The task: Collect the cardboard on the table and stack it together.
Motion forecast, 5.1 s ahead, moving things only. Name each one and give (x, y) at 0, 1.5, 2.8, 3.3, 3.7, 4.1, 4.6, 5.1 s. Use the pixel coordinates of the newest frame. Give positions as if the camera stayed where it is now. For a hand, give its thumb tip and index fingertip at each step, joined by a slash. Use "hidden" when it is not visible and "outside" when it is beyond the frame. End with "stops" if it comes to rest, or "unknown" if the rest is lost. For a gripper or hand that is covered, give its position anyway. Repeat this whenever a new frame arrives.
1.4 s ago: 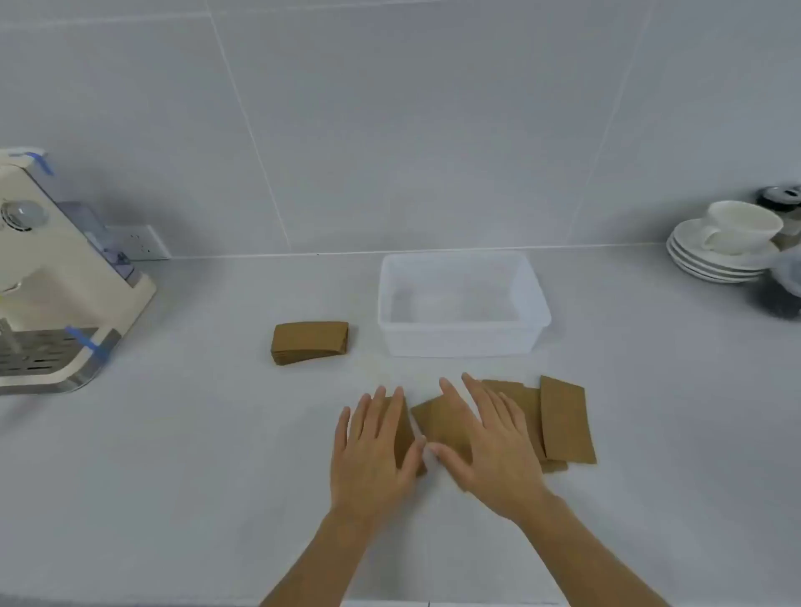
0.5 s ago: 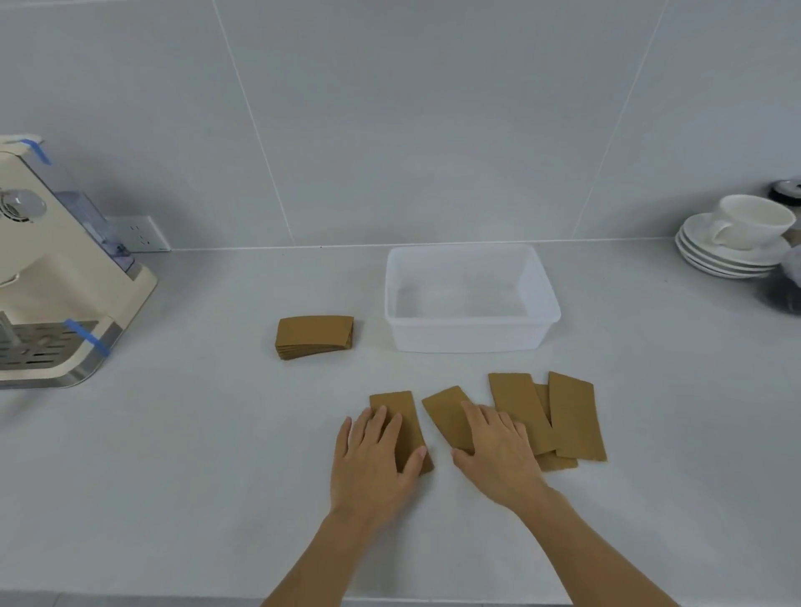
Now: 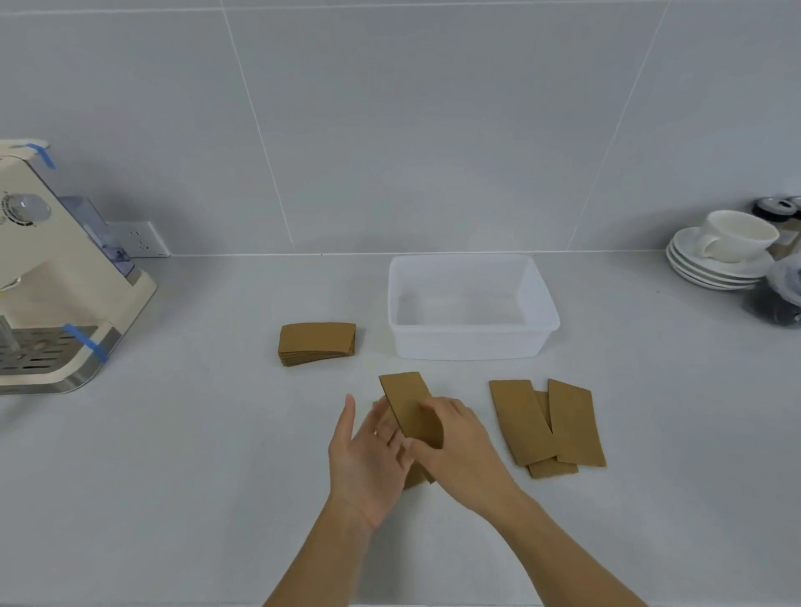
brown cardboard sleeve: (414, 415) (315, 442) hidden hidden hidden hidden hidden hidden
brown cardboard sleeve: (416, 474) (373, 437) (391, 436) (474, 421) (475, 419) (473, 417) hidden hidden
brown cardboard sleeve: (522, 422) (522, 422) (522, 422) (522, 422) (522, 422) (513, 402) (452, 400) (446, 427)
left hand: (362, 393)/(404, 398) (295, 394)/(333, 392) (395, 380)/(420, 382) (444, 373)/(463, 376) (437, 378)/(456, 382) (435, 371)/(455, 382) (423, 365)/(465, 375) (447, 386)/(463, 391)
right hand: (406, 433)/(416, 391) (397, 451)/(410, 418) (388, 441)/(390, 406) (515, 393)/(532, 381) (498, 427)/(534, 401) (501, 406)/(520, 394) (440, 410)/(457, 387) (438, 443)/(441, 405)

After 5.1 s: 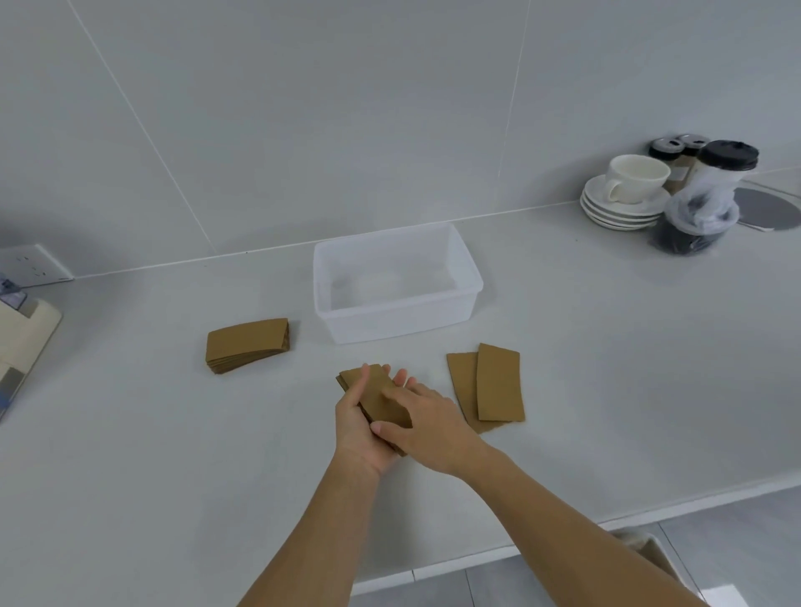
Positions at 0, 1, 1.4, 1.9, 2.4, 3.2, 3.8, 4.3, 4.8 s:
brown cardboard sleeve: (380, 403) (394, 420) (402, 415) (378, 404) hidden hidden hidden hidden hidden
brown cardboard sleeve: (499, 383) (496, 378) (495, 377) (398, 364) (365, 409) (368, 415) (364, 419) (377, 403) hidden
brown cardboard sleeve: (468, 392) (468, 392) (468, 392) (468, 392) (468, 392) (468, 392) (471, 384) (397, 362) (382, 409)
left hand: (376, 364)/(398, 365) (369, 371)/(395, 374) (379, 368)/(403, 369) (354, 361)/(395, 356) (349, 377)/(380, 369) (354, 372)/(370, 370) (346, 374)/(365, 374) (355, 354)/(399, 356) (377, 373)/(403, 371)
right hand: (373, 420)/(376, 383) (468, 392)/(504, 365) (482, 397)/(509, 360) (384, 396)/(395, 339) (360, 445)/(362, 389) (441, 374)/(475, 345) (464, 393)/(481, 378) (390, 375)/(406, 358) (379, 418)/(383, 390)

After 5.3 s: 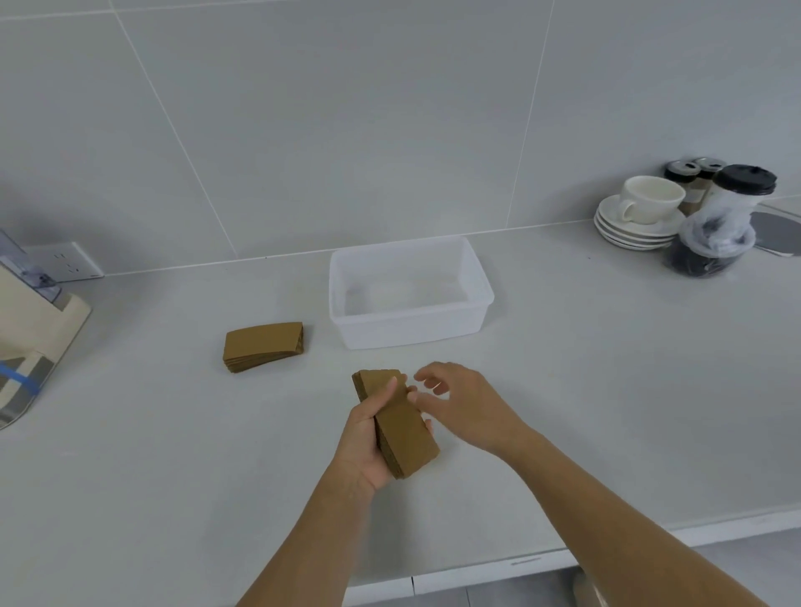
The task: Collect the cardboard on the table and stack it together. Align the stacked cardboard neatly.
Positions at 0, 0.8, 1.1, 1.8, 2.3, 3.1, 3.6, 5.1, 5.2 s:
brown cardboard sleeve: (399, 426) (401, 440) (396, 444) (396, 353) (380, 368) (326, 342) (238, 310) (236, 325) (240, 326)
left hand: (407, 382)/(416, 380) (424, 416)/(442, 405) (424, 420)/(446, 406) (371, 383)/(369, 366) (353, 396)/(349, 379) (290, 362)/(291, 349) (220, 332)/(224, 324) (239, 325)/(231, 344) (247, 329)/(231, 345)
right hand: (409, 389)/(408, 380) (403, 384)/(389, 365) (407, 392)/(395, 380) (436, 332)/(439, 318) (422, 354)/(426, 344) (368, 332)/(375, 327) (296, 310)/(303, 307) (275, 329)/(299, 338) (273, 330)/(300, 336)

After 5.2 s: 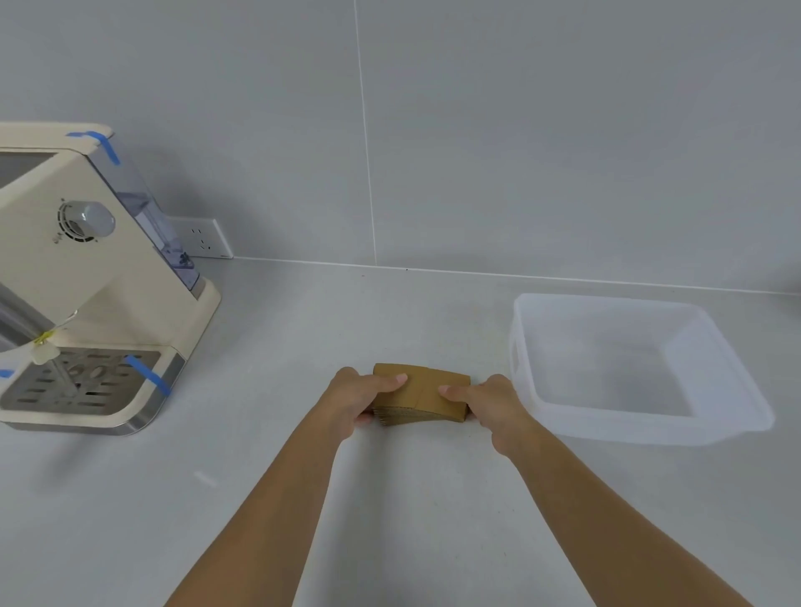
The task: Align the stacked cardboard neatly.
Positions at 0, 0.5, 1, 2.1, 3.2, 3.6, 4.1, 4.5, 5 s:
stack of brown cardboard sleeves: (421, 400) (419, 380) (420, 386) (418, 393) (413, 404) (415, 404) (422, 405) (420, 404) (415, 388)
left hand: (405, 376)/(373, 381) (399, 394)/(384, 360) (415, 397)/(385, 353) (380, 367)/(397, 362) (401, 433)/(392, 383) (390, 426)/(385, 389) (389, 426)/(385, 389) (387, 429)/(385, 386) (378, 409)/(375, 368)
right hand: (437, 384)/(458, 390) (438, 398)/(443, 369) (426, 397)/(451, 351) (448, 361)/(440, 366) (449, 371)/(443, 386) (443, 372)/(439, 372) (456, 426)/(459, 379) (456, 420)/(460, 386) (453, 401)/(462, 372)

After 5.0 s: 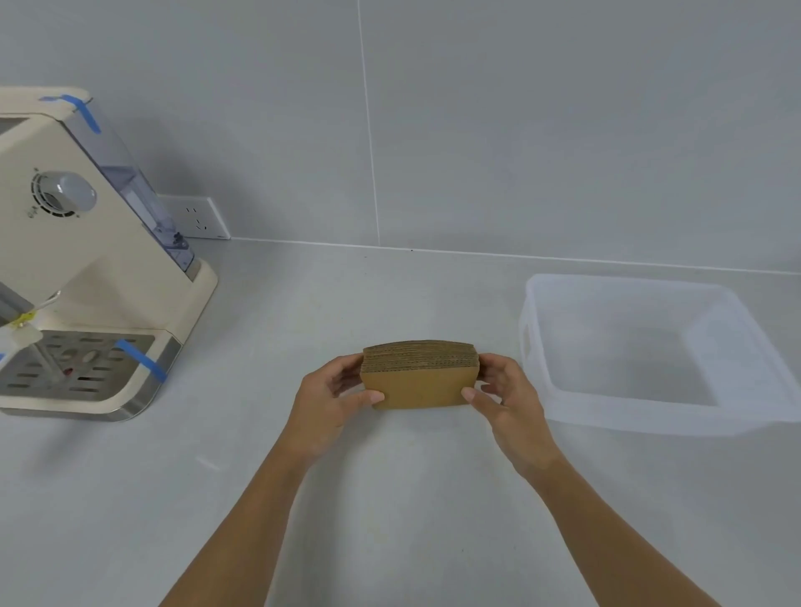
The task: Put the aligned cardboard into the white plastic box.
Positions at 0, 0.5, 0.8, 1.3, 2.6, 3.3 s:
stack of brown cardboard sleeves: (421, 374) (470, 292) (580, 288) (670, 304) (612, 326) (656, 326)
left hand: (381, 396)/(378, 353) (416, 311)/(407, 265) (514, 297)/(519, 259) (612, 304)/(608, 294) (575, 319)/(566, 325) (670, 221)/(600, 208)
right hand: (461, 388)/(470, 358) (518, 311)/(536, 281) (622, 305)/(643, 279) (713, 314)/(712, 303) (649, 326)/(651, 344) (777, 280)/(766, 289)

